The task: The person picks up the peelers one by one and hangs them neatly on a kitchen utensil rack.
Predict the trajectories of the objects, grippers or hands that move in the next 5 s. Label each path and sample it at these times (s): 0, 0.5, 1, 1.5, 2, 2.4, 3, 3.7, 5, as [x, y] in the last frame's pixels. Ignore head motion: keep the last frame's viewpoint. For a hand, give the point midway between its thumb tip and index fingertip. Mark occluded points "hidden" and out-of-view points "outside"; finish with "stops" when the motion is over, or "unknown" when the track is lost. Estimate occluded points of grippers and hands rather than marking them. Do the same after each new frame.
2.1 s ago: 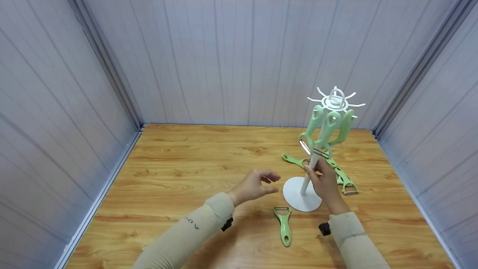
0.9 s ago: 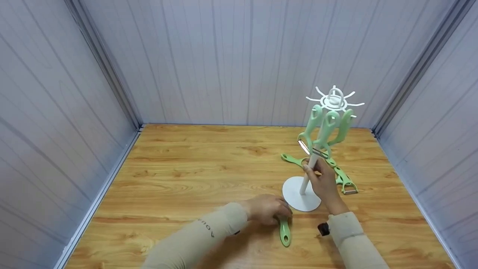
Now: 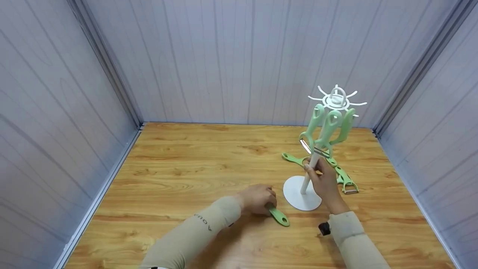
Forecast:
light green peeler: [275, 214] [269, 192] [262, 173] [260, 161] [261, 147] [263, 135] [268, 119] [274, 106] [304, 111]
left hand: [270, 210] [265, 193] [260, 176] [260, 164] [260, 150] [262, 138] [267, 124] [274, 111] [302, 115]

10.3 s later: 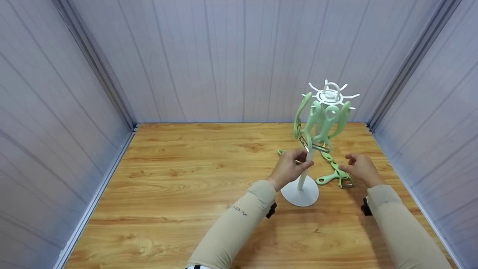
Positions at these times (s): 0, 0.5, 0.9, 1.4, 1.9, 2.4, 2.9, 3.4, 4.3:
light green peeler: [341, 173] [339, 172] [339, 172] [339, 171] [340, 162] [340, 151] [344, 145] [350, 133] [359, 114]
right hand: [339, 160] [337, 169] [335, 171] [336, 171] [338, 164] [339, 154] [341, 142] [347, 131] [357, 113]

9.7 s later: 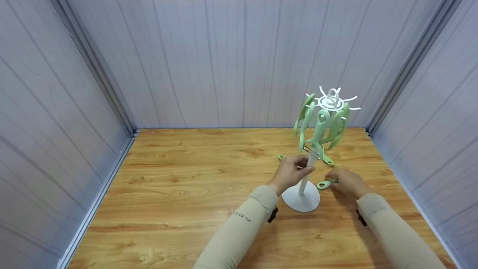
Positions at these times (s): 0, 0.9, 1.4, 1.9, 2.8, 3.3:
light green peeler: [330, 182] [331, 179] [335, 166] [339, 156] [349, 139] [354, 126]
right hand: [326, 181] [327, 178] [332, 166] [335, 156] [344, 136] [350, 125]

